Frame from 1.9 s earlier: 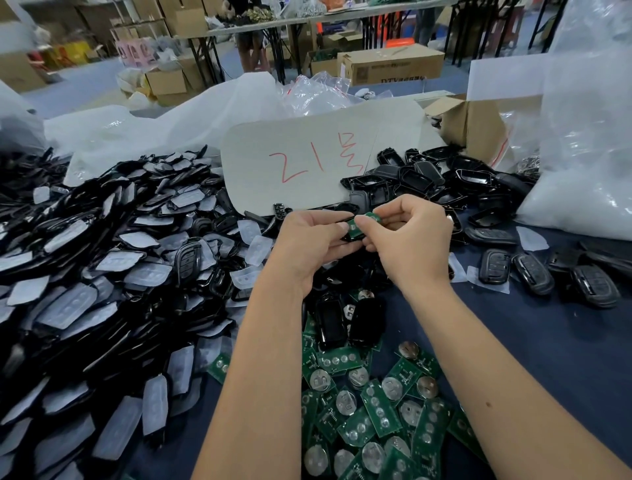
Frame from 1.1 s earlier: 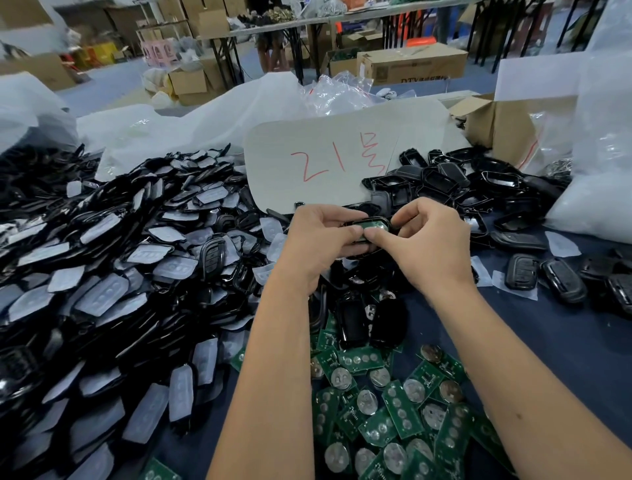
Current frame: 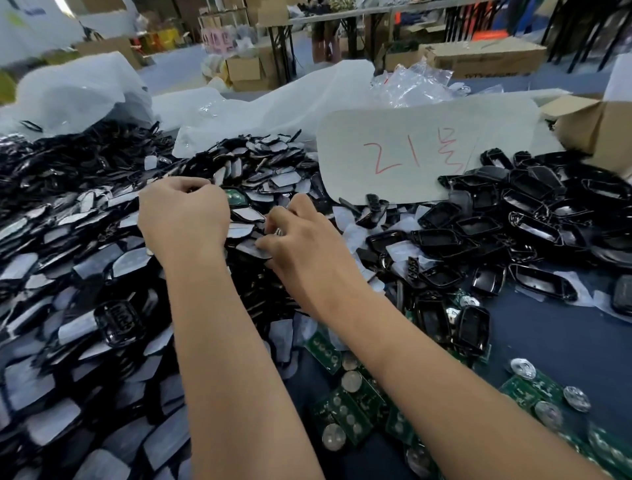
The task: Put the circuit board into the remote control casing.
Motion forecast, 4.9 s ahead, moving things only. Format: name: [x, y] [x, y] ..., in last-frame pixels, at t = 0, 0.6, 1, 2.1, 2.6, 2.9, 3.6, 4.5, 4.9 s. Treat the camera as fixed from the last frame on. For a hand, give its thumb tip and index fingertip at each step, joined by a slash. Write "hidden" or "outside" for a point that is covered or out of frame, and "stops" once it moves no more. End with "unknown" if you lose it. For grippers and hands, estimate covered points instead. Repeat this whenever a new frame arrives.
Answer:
green circuit board: [235, 198] [428, 238] [456, 267] [456, 267] [456, 267] [462, 265] [451, 233] [454, 226] [472, 224]
black remote casing shell: [234, 195] [425, 229] [458, 266] [458, 266] [458, 266] [464, 267] [456, 227] [457, 223] [477, 219]
black remote button cover: hidden [473, 192] [485, 208] [487, 217] [503, 209] [519, 218] [508, 219] [500, 226] [498, 227]
left hand: [210, 198]/[220, 185] [420, 226]/[409, 211] [458, 226]/[462, 217] [467, 207]/[476, 216] [489, 199]/[480, 220] [471, 272]/[446, 252] [448, 214]/[439, 220] [451, 232]/[440, 218] [471, 224]/[458, 228]
right hand: [276, 247]/[271, 246] [483, 199]/[484, 200] [496, 219]/[492, 218] [498, 217]/[506, 196] [485, 222]/[513, 187] [535, 206]/[522, 187] [519, 215]/[509, 190] [511, 224]/[497, 195] [502, 222]/[503, 199]

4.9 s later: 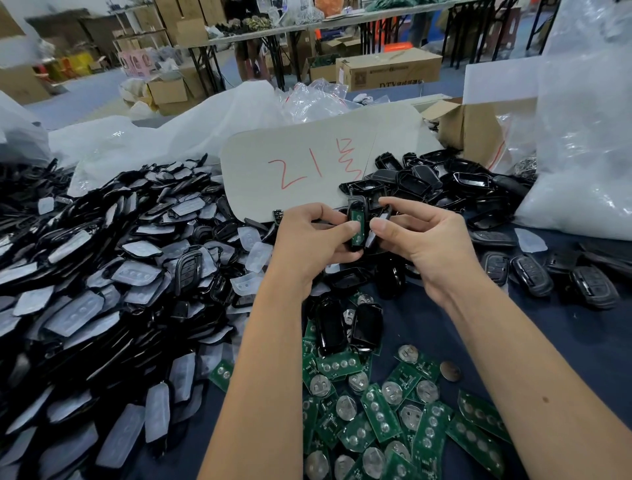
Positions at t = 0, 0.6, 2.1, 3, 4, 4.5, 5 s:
black remote casing shell: [357, 223] [381, 219] [375, 230] [376, 227] [376, 227] [383, 234] [381, 227]
black remote button cover: [376, 228] [387, 215] [377, 227] [378, 224] [377, 224] [385, 231] [382, 224]
left hand: [356, 228]/[347, 233] [385, 248]/[384, 227] [367, 229]/[367, 216] [371, 230]/[369, 221] [377, 231]/[374, 222] [376, 232]/[391, 232] [375, 231]/[372, 221]
right hand: [375, 223]/[379, 201] [373, 216]/[390, 202] [386, 212]/[382, 209] [387, 210]/[383, 209] [380, 211]/[379, 207] [376, 215]/[377, 208] [388, 207]/[386, 205]

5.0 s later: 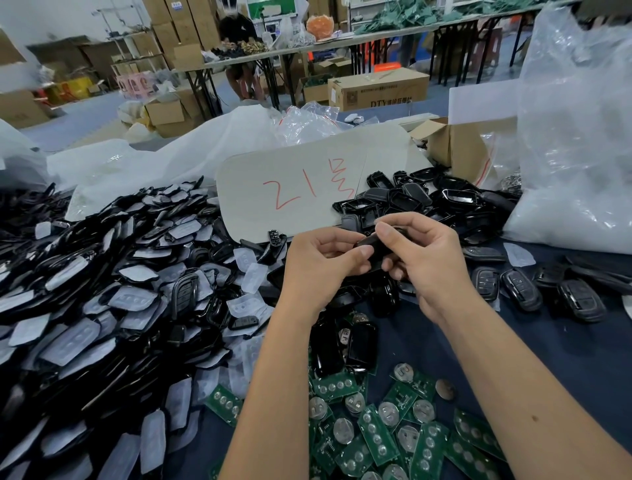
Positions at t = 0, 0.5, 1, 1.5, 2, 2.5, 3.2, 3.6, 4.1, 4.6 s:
black remote casing shell: [373, 246] [370, 244] [369, 241] [372, 240] [368, 248] [363, 245] [357, 244] [355, 245] [353, 256] [360, 250]
black remote button cover: [374, 243] [370, 241] [369, 238] [372, 238] [368, 245] [364, 242] [357, 240] [355, 242] [353, 253] [360, 247]
left hand: [368, 251]/[365, 241] [363, 248]/[363, 238] [364, 246]/[359, 231] [362, 249]/[358, 236] [353, 264]/[348, 247] [356, 263]/[346, 252] [359, 252]/[355, 229] [362, 264]/[352, 235] [361, 273]/[352, 243] [359, 258]/[357, 234]
right hand: [379, 227]/[378, 225] [377, 235]/[370, 221] [372, 237]/[368, 225] [372, 246]/[368, 229] [356, 261]/[360, 240] [359, 247]/[360, 233] [374, 234]/[368, 224] [362, 255]/[359, 227] [360, 270]/[361, 242] [363, 267]/[368, 239]

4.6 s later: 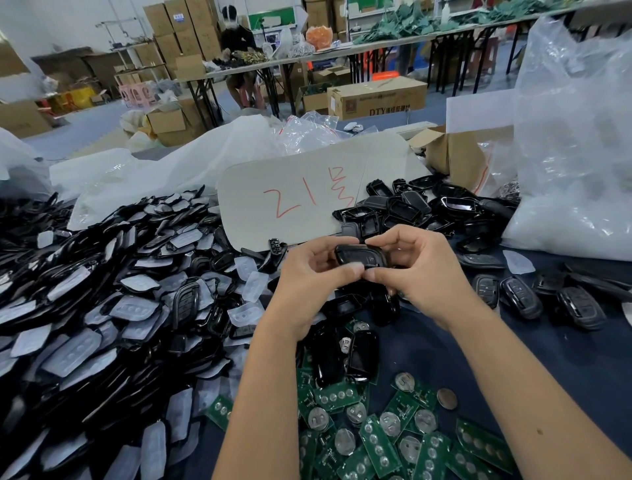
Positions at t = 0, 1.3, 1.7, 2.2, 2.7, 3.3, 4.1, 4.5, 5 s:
black remote casing shell: [360, 258] [361, 247] [361, 249] [364, 262] [367, 264] [356, 244] [366, 253] [377, 256] [375, 257]
black remote button cover: [360, 255] [361, 243] [361, 245] [364, 259] [367, 261] [355, 241] [366, 251] [378, 254] [375, 255]
left hand: [359, 267]/[356, 243] [350, 247]/[350, 235] [350, 247]/[348, 236] [354, 276]/[348, 256] [365, 275]/[358, 251] [357, 255]/[352, 244] [365, 254]/[361, 253] [364, 243]/[371, 254] [360, 236]/[373, 249]
right hand: [363, 275]/[368, 248] [365, 255]/[370, 239] [363, 256]/[368, 238] [360, 273]/[361, 260] [360, 272]/[358, 264] [373, 229]/[367, 256] [375, 234]/[394, 268] [383, 241]/[393, 264] [385, 234]/[379, 250]

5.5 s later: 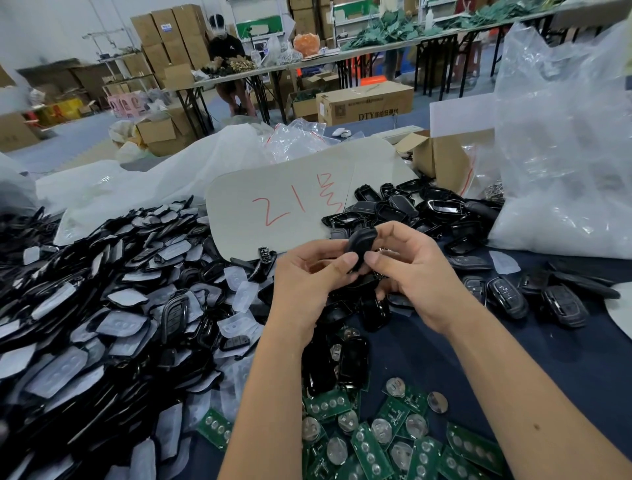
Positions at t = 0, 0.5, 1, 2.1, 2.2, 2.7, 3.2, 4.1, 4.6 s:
black remote casing shell: [360, 247] [363, 257] [365, 251] hidden hidden [499, 304] stops
black remote button cover: [361, 244] [363, 254] [365, 248] hidden hidden [499, 302] stops
black remote casing shell: hidden hidden hidden hidden hidden [285, 275] [287, 252] [325, 265] [330, 267]
left hand: [359, 259]/[354, 245] [360, 273]/[355, 255] [355, 268]/[351, 247] [395, 300]/[388, 290] [376, 281]/[373, 285] [281, 252]/[290, 267] [277, 261]/[285, 255] [317, 266]/[328, 261] [324, 265]/[335, 261]
right hand: [364, 256]/[361, 244] [359, 263]/[358, 250] [361, 266]/[368, 244] [413, 224]/[413, 253] [388, 251]/[398, 278] [344, 348]/[360, 307] [353, 288]/[365, 284] [357, 256]/[347, 249] [353, 261]/[353, 261]

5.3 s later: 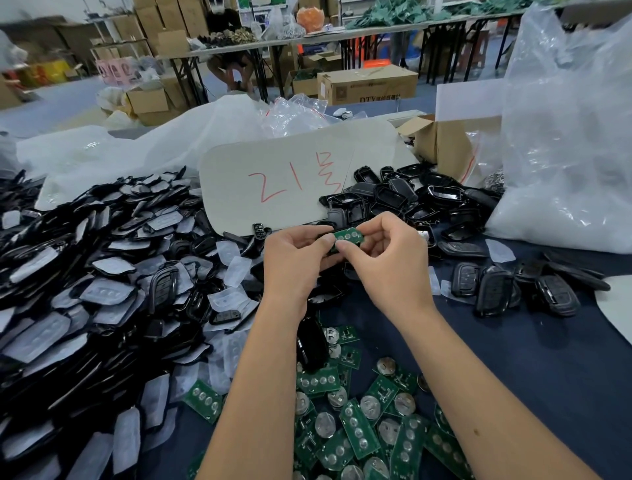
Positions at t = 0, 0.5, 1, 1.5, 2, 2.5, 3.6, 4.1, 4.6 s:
black remote casing shell: [334, 238] [340, 237] [342, 234] [340, 238] [341, 224] [213, 205] [164, 194] [345, 271] [344, 280]
green circuit board: [347, 238] [349, 237] [345, 237] [340, 241] [343, 227] [215, 208] [170, 199] [349, 276] [347, 283]
black remote button cover: hidden hidden hidden hidden hidden hidden [261, 232] [370, 217] [354, 229]
left hand: [330, 241]/[334, 235] [336, 242]/[337, 231] [332, 243]/[333, 230] [331, 244]/[331, 233] [338, 228]/[334, 231] [216, 207]/[213, 205] [173, 189]/[160, 190] [353, 258]/[344, 243] [349, 232]/[348, 226]
right hand: [342, 240]/[358, 237] [345, 234]/[364, 235] [340, 239]/[356, 232] [348, 239]/[350, 230] [350, 226]/[355, 226] [272, 254]/[276, 253] [267, 234]/[269, 250] [372, 225]/[373, 219] [364, 230]/[357, 220]

